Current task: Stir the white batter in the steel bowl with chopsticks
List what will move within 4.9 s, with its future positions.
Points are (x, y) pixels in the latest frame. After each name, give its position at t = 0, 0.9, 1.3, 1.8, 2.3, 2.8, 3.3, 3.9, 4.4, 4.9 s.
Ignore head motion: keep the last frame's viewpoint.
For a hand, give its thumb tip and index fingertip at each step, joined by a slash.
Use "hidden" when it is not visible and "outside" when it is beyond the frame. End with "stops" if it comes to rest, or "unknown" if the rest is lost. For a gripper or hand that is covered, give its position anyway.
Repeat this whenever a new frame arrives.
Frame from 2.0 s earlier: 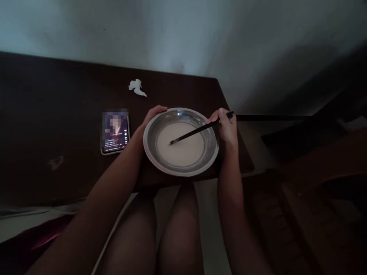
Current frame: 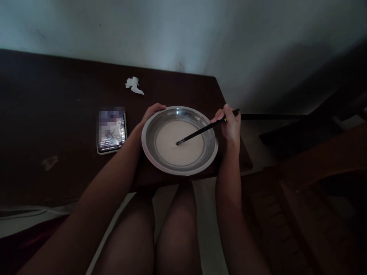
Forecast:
right hand: (226, 103)/(217, 120) (224, 103)/(216, 119) (228, 101)/(219, 117) (232, 102)/(222, 119) (223, 103)/(216, 118) (232, 100)/(221, 118) (222, 104)/(215, 119) (231, 100)/(220, 118) (225, 102)/(216, 118) (234, 100)/(221, 117)

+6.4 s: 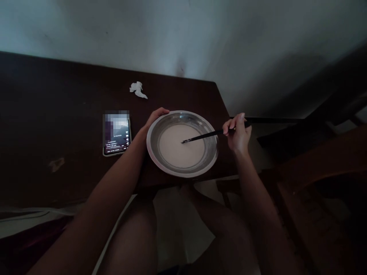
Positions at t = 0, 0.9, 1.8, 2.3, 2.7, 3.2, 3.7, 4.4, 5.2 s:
pair of black chopsticks: (217, 133) (204, 126) (210, 126) (204, 130) (204, 129) (209, 125) (208, 130) (210, 130) (205, 132)
right hand: (241, 114)/(230, 130) (226, 101)/(214, 116) (228, 108)/(219, 121) (222, 110)/(216, 123) (223, 110)/(215, 122) (228, 108)/(219, 121) (225, 110)/(218, 124) (226, 109)/(218, 123) (222, 112)/(216, 125)

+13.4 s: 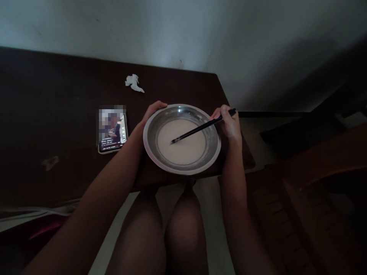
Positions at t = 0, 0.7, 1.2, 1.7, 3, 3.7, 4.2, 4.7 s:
pair of black chopsticks: (204, 125) (204, 126) (210, 121) (208, 127) (207, 122) (202, 127) (206, 122) (212, 123)
right hand: (225, 104)/(218, 119) (223, 105)/(218, 119) (231, 101)/(221, 117) (226, 103)/(219, 119) (226, 103)/(219, 118) (221, 106)/(216, 120) (226, 104)/(218, 118) (232, 100)/(221, 118)

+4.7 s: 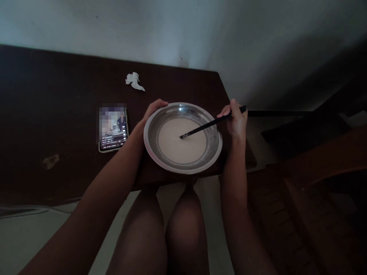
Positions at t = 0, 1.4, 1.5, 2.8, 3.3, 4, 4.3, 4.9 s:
pair of black chopsticks: (214, 122) (210, 120) (213, 121) (207, 125) (207, 120) (207, 125) (208, 125) (211, 119)
right hand: (234, 98)/(223, 116) (229, 100)/(222, 116) (230, 100)/(222, 116) (227, 102)/(220, 118) (226, 102)/(220, 117) (225, 102)/(219, 118) (226, 101)/(219, 118) (231, 99)/(222, 116)

